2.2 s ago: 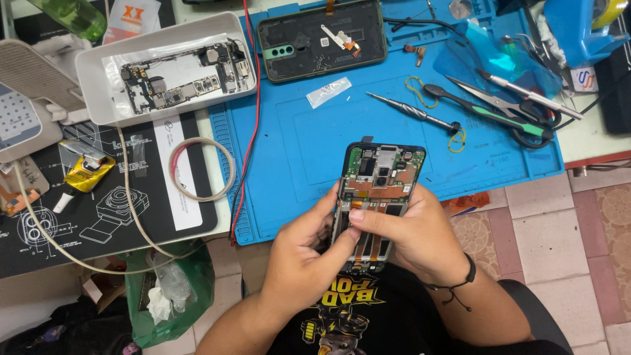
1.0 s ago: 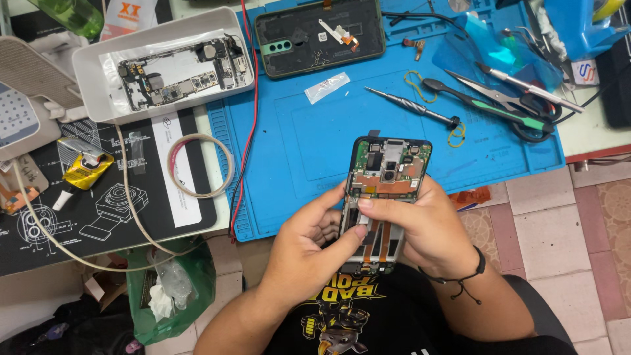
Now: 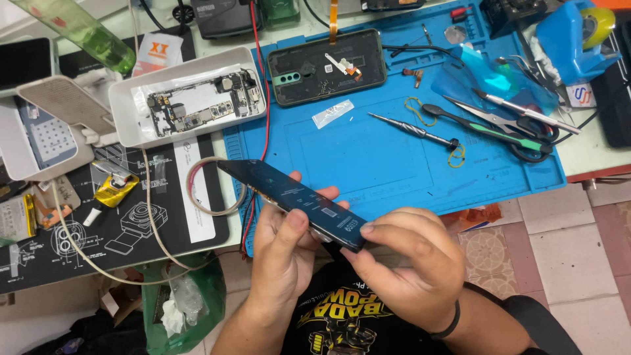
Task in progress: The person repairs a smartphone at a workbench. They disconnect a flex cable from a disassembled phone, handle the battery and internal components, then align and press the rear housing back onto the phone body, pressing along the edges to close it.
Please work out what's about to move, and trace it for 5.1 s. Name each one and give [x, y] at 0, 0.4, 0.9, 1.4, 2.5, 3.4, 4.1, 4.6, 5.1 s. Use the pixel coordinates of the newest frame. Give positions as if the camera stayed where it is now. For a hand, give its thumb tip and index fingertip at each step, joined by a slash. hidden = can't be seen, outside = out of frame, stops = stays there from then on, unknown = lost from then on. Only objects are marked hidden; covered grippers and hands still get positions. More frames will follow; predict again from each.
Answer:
opened smartphone body: [296, 202] [300, 203] [319, 219] [368, 194] [377, 212] [381, 217] [389, 220] [381, 219] [374, 215]
left hand: [297, 213]/[298, 175] [285, 209]/[305, 175] [338, 254]/[319, 176] [366, 231]/[334, 170] [352, 230]/[344, 194] [354, 241]/[347, 200] [360, 239]/[355, 200] [356, 228]/[354, 203] [349, 222]/[347, 199]
right hand: [348, 245]/[371, 227] [353, 241]/[370, 229] [380, 276]/[361, 223] [376, 217]/[375, 182] [360, 219]/[360, 198] [362, 224]/[363, 203] [373, 218]/[373, 200] [375, 221]/[370, 201] [365, 230]/[367, 196]

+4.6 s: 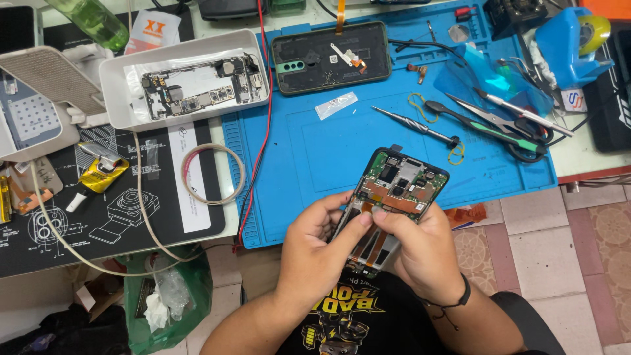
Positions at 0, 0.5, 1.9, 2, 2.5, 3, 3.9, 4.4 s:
opened smartphone body: [388, 211] [382, 207] [364, 202] [363, 203] [340, 212] [314, 179] [296, 157] [292, 160]
left hand: [364, 219]/[360, 194] [357, 213]/[354, 190] [343, 208]/[337, 183] [343, 206]/[337, 184] [321, 258]/[308, 202] [314, 207]/[294, 161] [290, 177]/[283, 130] [288, 178]/[287, 134]
right hand: [382, 213]/[377, 193] [372, 222]/[374, 188] [361, 212]/[364, 178] [362, 215]/[364, 180] [347, 227]/[348, 180] [464, 181]/[443, 190] [420, 171]/[394, 146] [217, 216]/[201, 183]

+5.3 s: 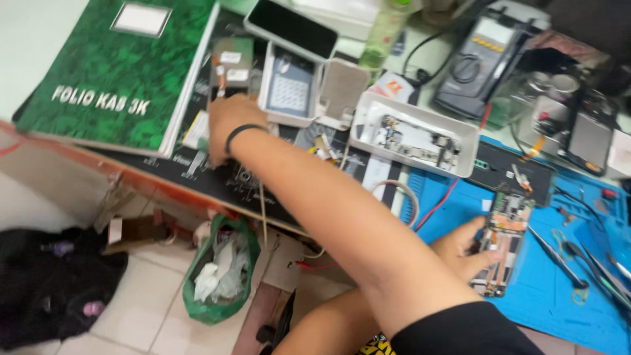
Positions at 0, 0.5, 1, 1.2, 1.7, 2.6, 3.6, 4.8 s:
opened smartphone body: [503, 242] [507, 271] [497, 217] [498, 218] [497, 215] [497, 218] [497, 218] [529, 230]
white phone battery with yellow edge: [201, 131] [337, 172] [513, 301] [513, 300] [509, 293] [511, 305] [515, 314] [496, 264]
left hand: [519, 247]/[524, 205] [489, 246]/[497, 234] [494, 230]/[480, 196] [496, 232]/[483, 199] [496, 229]/[483, 199] [497, 234]/[483, 200] [498, 234]/[481, 199] [533, 265]/[522, 219]
right hand: [220, 162]/[229, 123] [513, 250]/[498, 157] [560, 341]/[560, 289] [559, 336]/[557, 287] [558, 311]/[556, 272] [558, 326]/[554, 282] [574, 326]/[561, 286] [575, 281]/[574, 254]

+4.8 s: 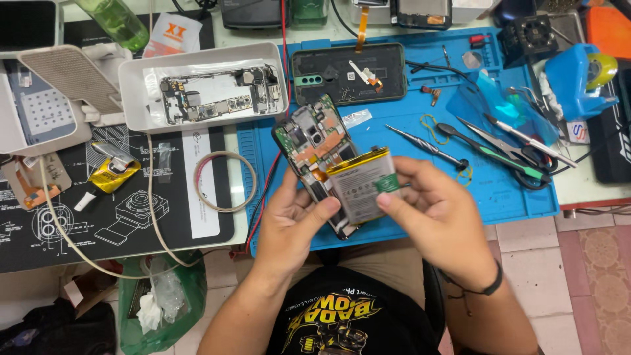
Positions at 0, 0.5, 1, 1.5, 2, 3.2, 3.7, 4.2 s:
opened smartphone body: [323, 163] [338, 176] [343, 180] [354, 189] [374, 204] [373, 215] [372, 219] [375, 220]
white phone battery with yellow edge: [365, 187] [351, 200] [355, 206] [363, 215] [376, 229] [371, 242] stops
left hand: [336, 204]/[317, 151] [342, 216]/[325, 163] [349, 220]/[336, 170] [354, 225]/[345, 177] [369, 233]/[365, 184] [365, 242]/[365, 196] [364, 245]/[360, 213] [362, 245]/[357, 220]
right hand: [385, 201]/[384, 165] [371, 209]/[375, 172] [374, 215]/[387, 181] [386, 219]/[397, 189] [395, 221]/[395, 196] [398, 223]/[383, 196] [399, 223]/[393, 211] [400, 225]/[388, 203]

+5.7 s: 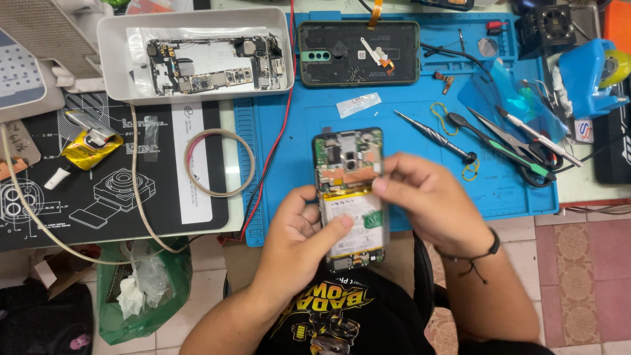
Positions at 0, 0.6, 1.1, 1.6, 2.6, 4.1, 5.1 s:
opened smartphone body: [351, 197] [329, 190] [329, 193] [328, 192] [330, 199] stops
white phone battery with yellow edge: [354, 223] [333, 211] [331, 212] [329, 213] [327, 222] stops
small metal bracket with orange flex cable: [378, 56] [372, 53] [371, 54] [376, 53] [317, 182] [309, 183] [317, 182]
left hand: [344, 221]/[335, 192] [326, 208]/[319, 185] [324, 210]/[317, 188] [323, 210]/[318, 187] [323, 216]/[319, 185] [324, 221]/[320, 190] [327, 224]/[324, 194]
right hand: [383, 180]/[375, 172] [391, 63]/[392, 49] [376, 63]/[384, 45] [379, 60]/[386, 50] [338, 202]/[325, 190] [314, 191]/[313, 180] [317, 187]/[329, 183]

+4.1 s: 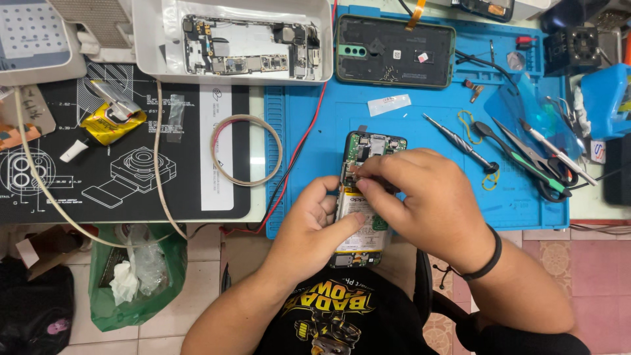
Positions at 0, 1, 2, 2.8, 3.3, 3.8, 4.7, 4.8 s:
opened smartphone body: [365, 199] [368, 200] [371, 203] [378, 207] [383, 229] [393, 235] [399, 241] [399, 241]
white phone battery with yellow edge: [361, 222] [361, 223] [364, 226] [375, 231] [381, 256] [395, 258] [401, 259] [401, 259]
small metal bracket with orange flex cable: [353, 177] [357, 177] [364, 178] [373, 188] [376, 212] [386, 228] [390, 239] [390, 239]
left hand: [360, 218]/[355, 186] [363, 222]/[360, 190] [363, 224]/[371, 186] [368, 226]/[366, 191] [382, 226]/[380, 210] [392, 242]/[392, 219] [396, 253]/[393, 234] [398, 255]/[394, 233]
right hand: [361, 186]/[362, 174] [360, 183]/[373, 180] [365, 181]/[392, 181] [409, 204]/[407, 182] [401, 224]/[401, 208] [413, 242]/[414, 224] [420, 246]/[423, 233] [421, 247]/[426, 234]

